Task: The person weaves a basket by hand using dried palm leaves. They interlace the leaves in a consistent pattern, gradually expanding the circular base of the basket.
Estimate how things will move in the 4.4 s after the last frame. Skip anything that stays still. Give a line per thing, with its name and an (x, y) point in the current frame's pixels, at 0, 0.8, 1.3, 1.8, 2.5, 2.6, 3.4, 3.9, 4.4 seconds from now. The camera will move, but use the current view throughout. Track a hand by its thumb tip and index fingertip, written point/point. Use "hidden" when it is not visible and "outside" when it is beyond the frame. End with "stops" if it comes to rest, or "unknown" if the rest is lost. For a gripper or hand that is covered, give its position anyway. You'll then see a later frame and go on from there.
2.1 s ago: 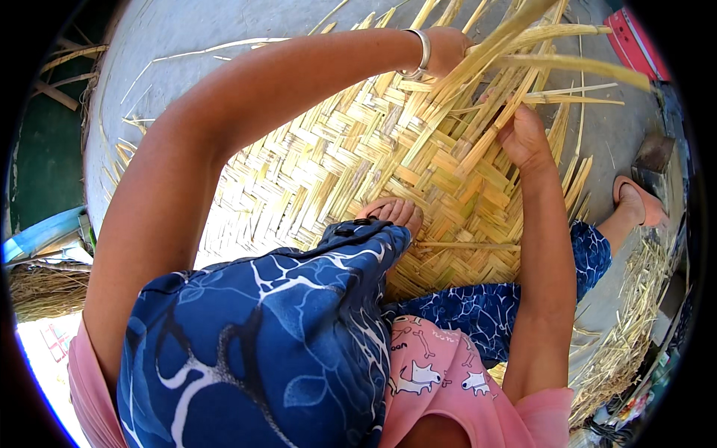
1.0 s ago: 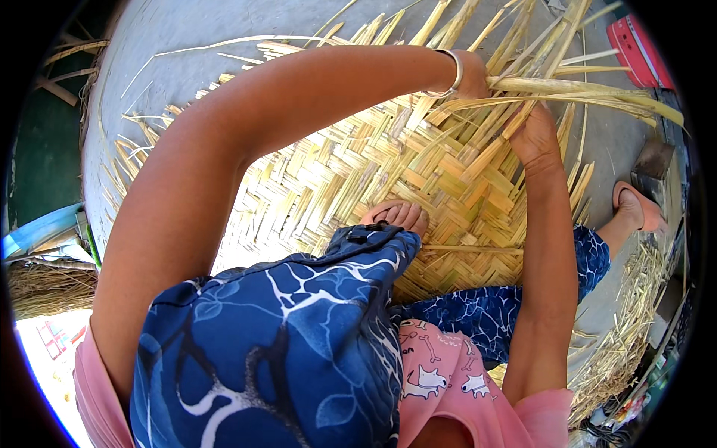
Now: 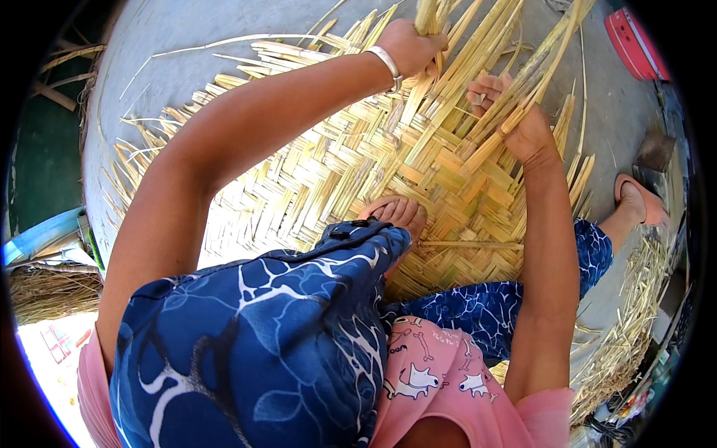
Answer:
blunt-ended dried palm leaf strip: (426, 13) (569, 76) (565, 62) (562, 111) (551, 47) (547, 33) (515, 184) (535, 165) (525, 174)
long wide dried palm leaf strip: hidden (598, 104) (588, 92) (596, 133) (584, 88) (580, 77) (580, 191) (584, 196) (567, 187)
narrow dried palm leaf strip: hidden (524, 138) (542, 169) (536, 172) (536, 136) (537, 134) (571, 162) (603, 211) (603, 211)
left hand: (445, 41)/(438, 54) (484, 110)/(468, 97) (477, 107)/(462, 99) (457, 113)/(459, 105) (464, 101)/(456, 90) (468, 100)/(458, 88) (483, 127)/(466, 115) (472, 122)/(460, 111) (460, 102)/(461, 92)
right hand: (507, 77)/(481, 80) (522, 105)/(509, 97) (520, 138)/(520, 129) (499, 149)/(491, 141) (488, 110)/(479, 112) (488, 110)/(479, 111) (510, 131)/(513, 124) (504, 171)/(506, 154) (501, 175)/(506, 171)

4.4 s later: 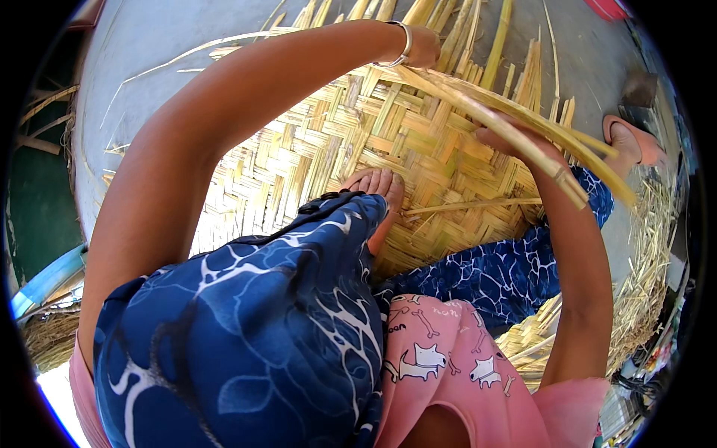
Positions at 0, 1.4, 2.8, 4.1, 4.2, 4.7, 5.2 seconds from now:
blunt-ended dried palm leaf strip: (504, 129) (330, 166) stops
long wide dried palm leaf strip: (549, 132) (525, 123) stops
left hand: (424, 68)/(423, 59) (422, 82)/(422, 76) (405, 58)/(390, 55) (422, 48)/(405, 44) (433, 54)/(417, 45) (406, 95)/(411, 74) (414, 97)/(414, 91)
right hand: (478, 131)/(482, 127) (499, 78)/(492, 71) (475, 34)/(429, 39) (445, 52)/(430, 54) (457, 61)/(441, 58) (450, 50)/(426, 47) (438, 48)/(428, 49)

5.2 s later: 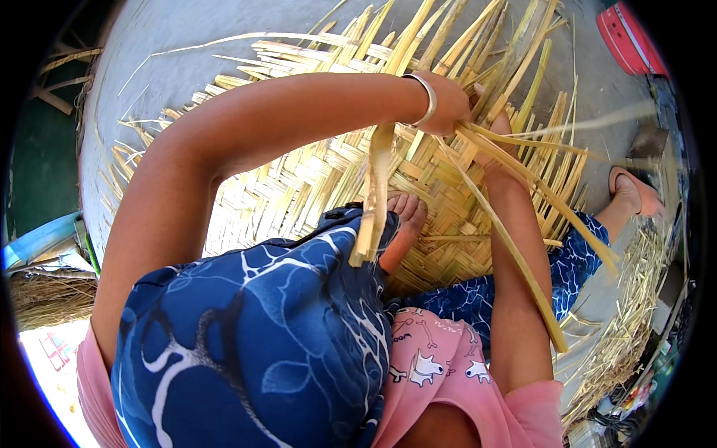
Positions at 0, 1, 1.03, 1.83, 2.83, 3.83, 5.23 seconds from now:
left hand: (450, 131)/(449, 124) (454, 99)/(450, 98) (454, 100)/(451, 99) (452, 95)/(447, 92) (455, 107)/(449, 102) (488, 118)/(456, 113) (495, 153)/(479, 152)
right hand: (479, 88)/(469, 87) (469, 103)/(453, 95) (472, 103)/(457, 93) (494, 113)/(485, 101) (507, 126)/(505, 113) (479, 170)/(480, 155) (537, 160)/(538, 153)

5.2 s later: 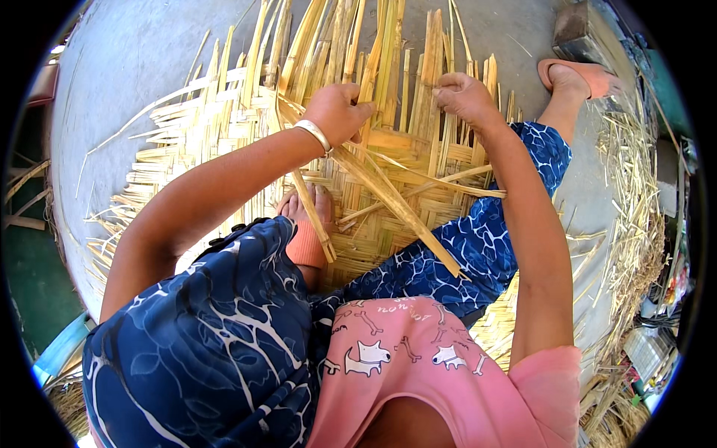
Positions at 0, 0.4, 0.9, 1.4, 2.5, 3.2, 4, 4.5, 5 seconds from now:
left hand: (373, 106)/(356, 115) (369, 104)/(353, 116) (372, 102)/(359, 114) (388, 114)/(383, 108) (453, 143)/(441, 132) (452, 125)/(435, 121) stops
right hand: (434, 91)/(438, 84) (415, 90)/(428, 89) (414, 86)/(422, 89) (434, 86)/(426, 80) (493, 143)/(491, 134) (479, 115)/(479, 106) (477, 129)/(472, 115) (470, 123)/(468, 117) (473, 122)/(478, 109)

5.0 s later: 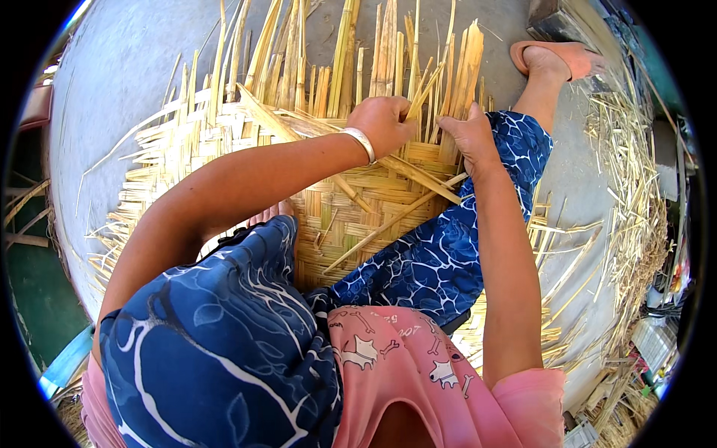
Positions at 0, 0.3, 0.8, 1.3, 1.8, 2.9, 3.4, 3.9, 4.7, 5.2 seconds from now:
long wide dried palm leaf strip: (420, 177) (420, 177) (420, 177) (420, 177) (420, 177) (305, 179) (254, 139) stops
left hand: (414, 123)/(397, 121) (414, 123)/(397, 122) (413, 120)/(397, 119) (412, 131)/(410, 125) (385, 100)/(382, 98) (271, 115)/(270, 102) (266, 119)/(261, 111) (256, 84)/(250, 79) (248, 84)/(252, 82) (254, 63)/(262, 70)
right hand: (439, 117)/(446, 103) (438, 115)/(440, 104) (440, 117)/(442, 104) (444, 120)/(443, 111) (433, 136)/(447, 121) (374, 196)/(373, 185) (312, 138)/(311, 131) (308, 76)/(316, 81) (295, 71)/(310, 48) (269, 108)/(275, 108)

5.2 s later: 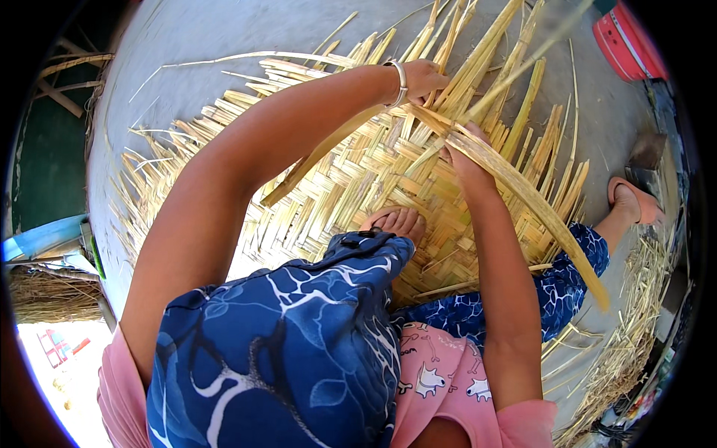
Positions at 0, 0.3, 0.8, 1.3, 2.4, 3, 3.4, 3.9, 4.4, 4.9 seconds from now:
long wide dried palm leaf strip: (521, 188) (521, 188) (521, 188) (521, 188) (521, 188) (521, 188) (521, 188) (521, 188) (562, 234) (576, 219)
left hand: (452, 82)/(446, 89) (463, 75)/(449, 92) (466, 131)/(458, 126) (455, 126)/(458, 121) (456, 127)/(457, 123) (457, 126)/(456, 121) (453, 118)/(456, 118) (460, 97)/(449, 76) (488, 157)/(489, 144) (495, 163)/(485, 155)
right hand: (444, 130)/(446, 132) (448, 120)/(445, 123) (454, 104)/(452, 101) (484, 114)/(484, 111) (503, 92)/(491, 79) (515, 122)/(508, 114) (503, 167)/(501, 160) (502, 173)/(501, 165) (525, 196)/(526, 191) (537, 177)/(532, 172)

